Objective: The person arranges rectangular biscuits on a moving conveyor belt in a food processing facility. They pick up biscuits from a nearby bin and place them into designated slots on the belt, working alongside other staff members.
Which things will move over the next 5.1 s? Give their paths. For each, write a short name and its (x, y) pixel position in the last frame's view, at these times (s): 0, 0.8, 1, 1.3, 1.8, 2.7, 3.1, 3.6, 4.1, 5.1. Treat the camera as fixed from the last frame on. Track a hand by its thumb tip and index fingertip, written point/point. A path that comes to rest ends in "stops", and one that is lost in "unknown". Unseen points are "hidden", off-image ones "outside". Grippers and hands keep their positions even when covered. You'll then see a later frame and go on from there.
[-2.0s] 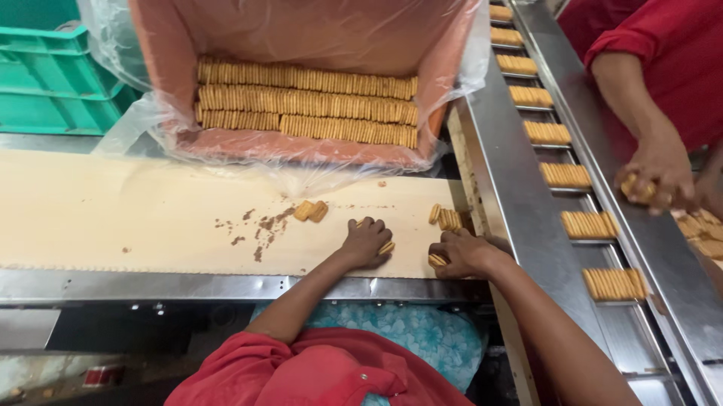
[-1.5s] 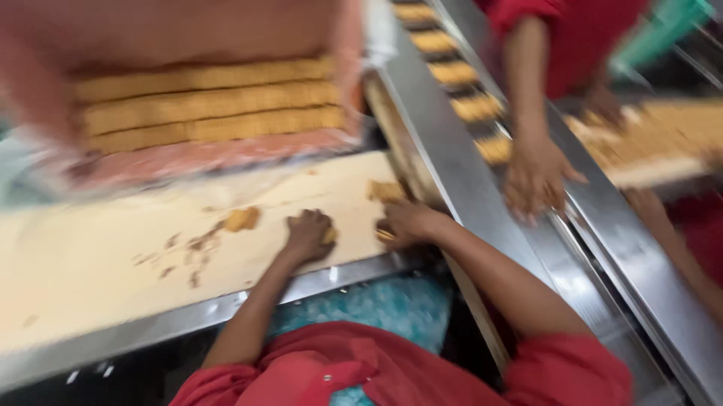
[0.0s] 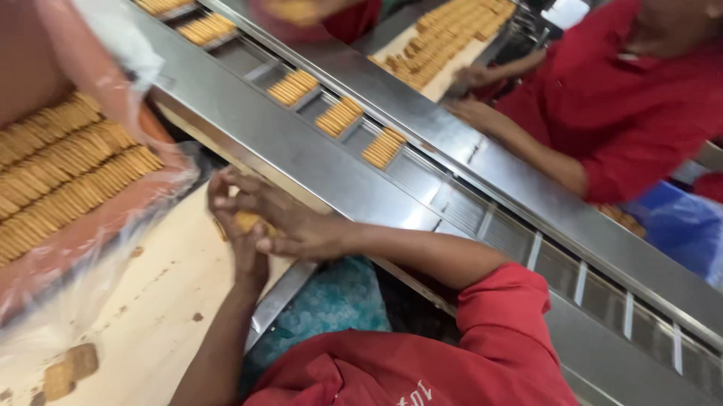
stack of rectangular biscuits: (251, 223) (346, 145) (323, 138) (303, 114) (303, 114) hidden hidden hidden hidden hidden
stack of rectangular biscuits: (264, 218) (264, 218) (264, 218) (235, 214) (196, 160) (225, 59) (133, 37) hidden hidden hidden
stack of rectangular biscuits: hidden hidden hidden hidden hidden outside outside (7, 212) (185, 85) hidden
left hand: (257, 226)/(223, 179) (249, 252)/(230, 229) (261, 238)/(221, 210) (268, 218)/(250, 203) (228, 168)/(188, 122) (4, 221)/outside (11, 240)/outside (46, 210)/(13, 197) (133, 110)/(104, 75) (83, 201)/(58, 184)
right hand: (266, 225)/(242, 182) (347, 151)/(345, 134) (324, 142)/(317, 126) (272, 206)/(258, 193) (229, 168)/(209, 131) (212, 91)/(191, 75) (137, 225)/(121, 221) (135, 229)/(95, 190) (195, 96)/(184, 67) outside

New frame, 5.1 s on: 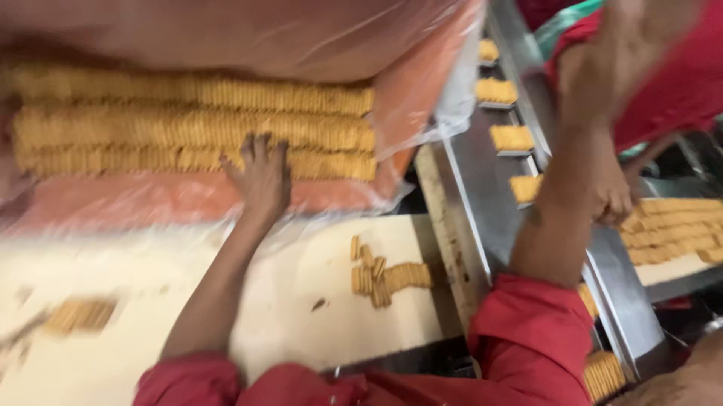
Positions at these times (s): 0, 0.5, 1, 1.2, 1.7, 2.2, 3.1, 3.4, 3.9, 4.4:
stack of rectangular biscuits: (264, 161) (271, 166) (483, 352) (533, 345) (530, 279) (526, 225) hidden hidden hidden hidden
stack of rectangular biscuits: hidden hidden hidden hidden (314, 166) (313, 164) (531, 239) (506, 222) hidden hidden
left hand: (285, 170)/(282, 148) (291, 176)/(287, 152) (463, 336)/(468, 271) (536, 332)/(532, 250) (327, 173)/(332, 156) (321, 175)/(317, 152) (463, 298)/(470, 264) (280, 261)/(281, 245) (304, 240)/(296, 226) (303, 244)/(298, 222)
right hand: (591, 1)/outside (477, 386)/(473, 372) (480, 370)/(487, 311) (498, 329)/(506, 289) (525, 269)/(526, 249) (372, 323)/(367, 302) (512, 245)/(522, 223) (492, 225)/(497, 208) (322, 257)/(317, 233) (316, 253)/(307, 226)

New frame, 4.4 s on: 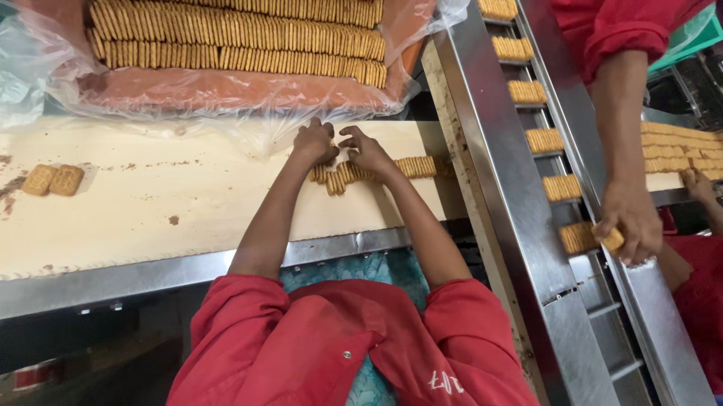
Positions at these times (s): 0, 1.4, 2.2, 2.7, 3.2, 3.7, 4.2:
bunch of golden biscuits: (342, 175) (304, 184) (299, 184) (548, 204) (546, 164) hidden hidden
small bunch of biscuits: (320, 171) (278, 173) (269, 179) (253, 173) (255, 171) (257, 178) (241, 171)
left hand: (334, 153)/(330, 135) (264, 179)/(263, 171) (255, 180)/(254, 168) (238, 172)/(236, 165) (240, 169)/(237, 149) (264, 200)/(244, 164) (262, 186)/(249, 165)
right hand: (348, 156)/(340, 133) (300, 207)/(303, 165) (297, 201)/(290, 173) (526, 211)/(543, 193) (558, 173)/(555, 170) (271, 181)/(269, 164) (276, 163)/(271, 145)

